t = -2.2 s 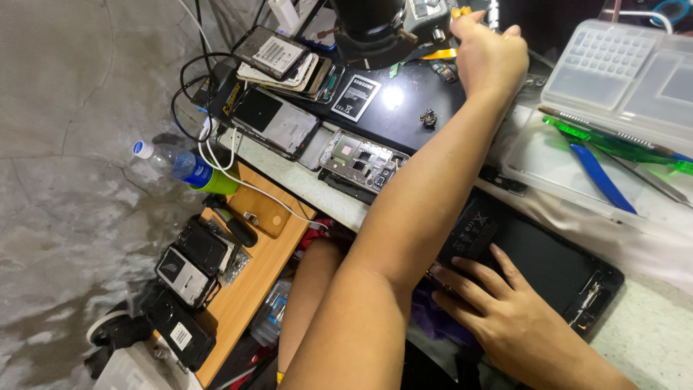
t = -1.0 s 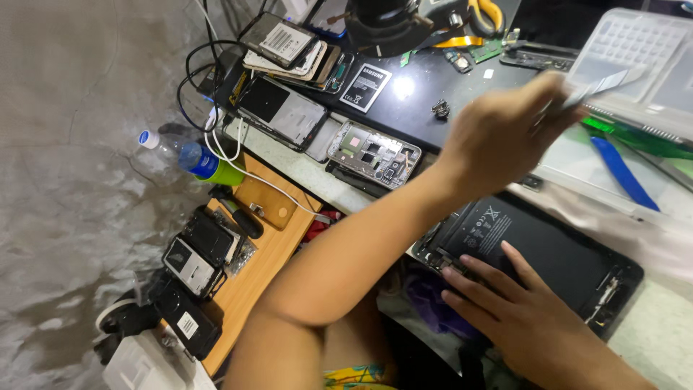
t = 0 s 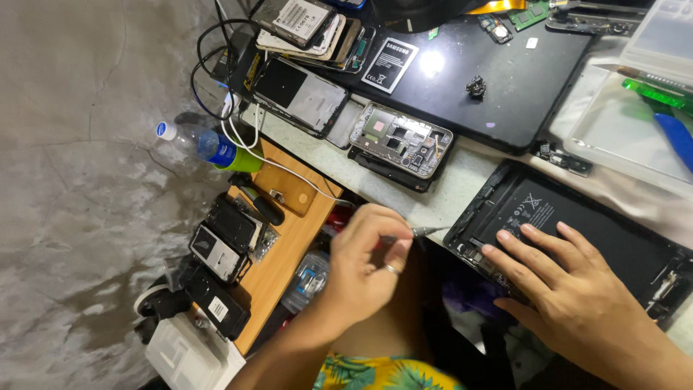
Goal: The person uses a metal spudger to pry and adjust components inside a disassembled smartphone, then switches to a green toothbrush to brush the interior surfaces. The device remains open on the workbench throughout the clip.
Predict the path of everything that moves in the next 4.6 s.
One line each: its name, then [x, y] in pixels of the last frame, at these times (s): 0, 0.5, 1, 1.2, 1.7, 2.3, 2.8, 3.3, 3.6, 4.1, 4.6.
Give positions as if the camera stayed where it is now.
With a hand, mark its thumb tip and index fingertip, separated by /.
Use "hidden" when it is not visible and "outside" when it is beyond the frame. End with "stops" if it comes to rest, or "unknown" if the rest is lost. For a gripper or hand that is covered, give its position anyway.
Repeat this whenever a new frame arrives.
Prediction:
metal tweezers: [414, 234] [437, 225] [440, 222] [443, 218] [452, 205] [691, 152] outside stops
scalpel with ribbed metal handle: [663, 85] [663, 85] [663, 85] [663, 85] [663, 85] [663, 85] [663, 85] outside outside outside outside
left hand: [405, 240]/[404, 231] [420, 252]/[424, 237] [426, 255]/[427, 243] [432, 256]/[430, 246] [427, 238]/[439, 210] [627, 135]/[637, 138] outside outside outside outside [690, 158]/[680, 163]
right hand: [501, 305]/[488, 248] [500, 305]/[489, 249] [485, 290]/[497, 249] [491, 283]/[497, 246] [488, 282]/[495, 242] [500, 276]/[507, 243] [498, 273]/[506, 241] [501, 269]/[507, 241] [500, 271]/[505, 239] stops

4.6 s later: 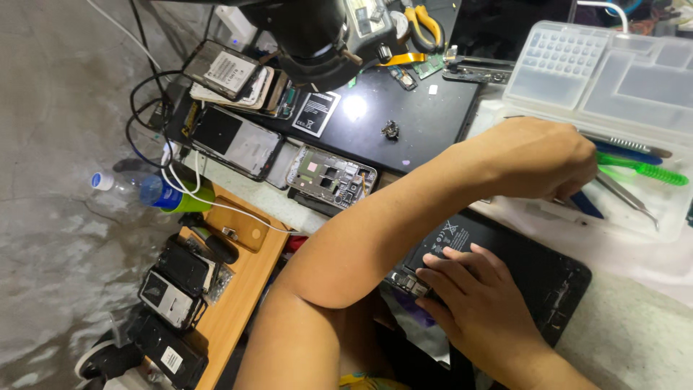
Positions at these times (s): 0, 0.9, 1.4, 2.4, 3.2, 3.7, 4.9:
thin metal spudger: hidden hidden hidden [346, 304] [338, 284] [355, 315] [348, 319]
left hand: [561, 187]/[555, 192] [558, 182]/[563, 178] [447, 200]/[467, 175] [371, 289]/[365, 278] [369, 296]/[305, 221] [340, 340]/[385, 295] [376, 291]/[371, 282]
right hand: [421, 303]/[423, 272] [420, 300]/[420, 263] [422, 303]/[424, 260] [422, 308]/[409, 263] [420, 304]/[403, 257] [429, 303]/[399, 260] [423, 304]/[399, 262]

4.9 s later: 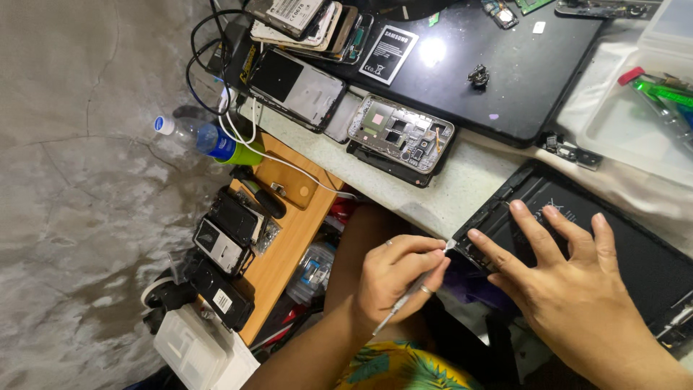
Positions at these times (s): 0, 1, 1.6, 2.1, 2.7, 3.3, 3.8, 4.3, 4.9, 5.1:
thin metal spudger: [412, 290] [434, 302] stops
left hand: [445, 263]/[442, 253] [458, 258]/[453, 255] [455, 262]/[450, 259] [457, 262]/[452, 258] [455, 268]/[448, 267] [455, 270]/[451, 263] [455, 271]/[452, 263] [455, 268]/[454, 260] [453, 268]/[450, 260] [457, 264]/[454, 257]
right hand: [496, 282]/[473, 233] [498, 283]/[476, 235] [498, 287]/[483, 230] [497, 288]/[485, 230] stops

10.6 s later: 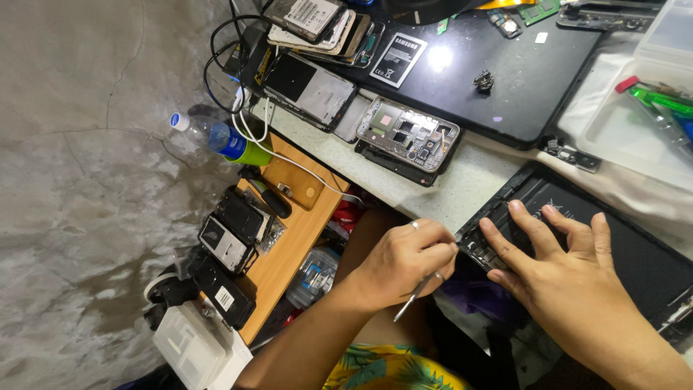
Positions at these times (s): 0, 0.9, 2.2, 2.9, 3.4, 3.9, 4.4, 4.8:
thin metal spudger: [424, 282] [430, 281] [427, 277] [427, 279] [432, 281] [437, 272] [443, 263] [444, 266]
left hand: [448, 264]/[449, 255] [456, 265]/[450, 257] [454, 259]/[449, 255] [452, 259]/[452, 254] [458, 257]/[456, 252] [464, 247]/[458, 246] [473, 225]/[463, 232] [475, 235]/[464, 238]
right hand: [493, 277]/[484, 226] [493, 277]/[484, 226] [495, 275]/[485, 225] [494, 277]/[485, 226] [492, 280]/[483, 227] [491, 281]/[483, 228] [530, 348]/[516, 311] outside/[640, 360]

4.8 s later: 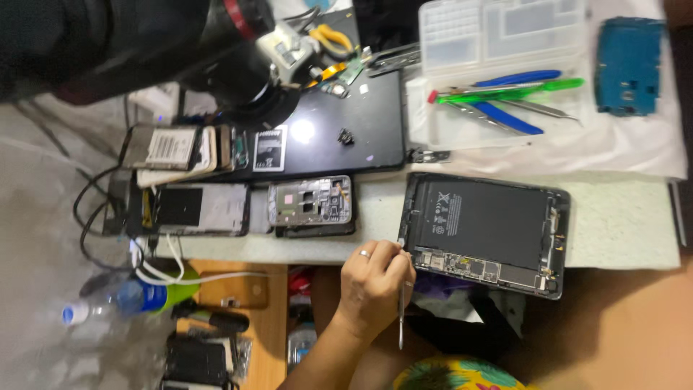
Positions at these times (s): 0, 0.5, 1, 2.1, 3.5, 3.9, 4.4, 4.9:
thin metal spudger: [402, 299] [394, 303] [398, 305] [404, 313] [391, 321] [389, 325] [391, 319] [390, 311]
left hand: [408, 259]/[402, 267] [399, 267]/[392, 266] [402, 277]/[393, 282] [406, 284]/[401, 291] [394, 285]/[389, 288] [396, 282]/[390, 285] stops
right hand: [572, 311]/[566, 275] [585, 304]/[592, 267] [579, 267]/[589, 229] [527, 260]/[521, 216] [433, 290]/[409, 256] stops

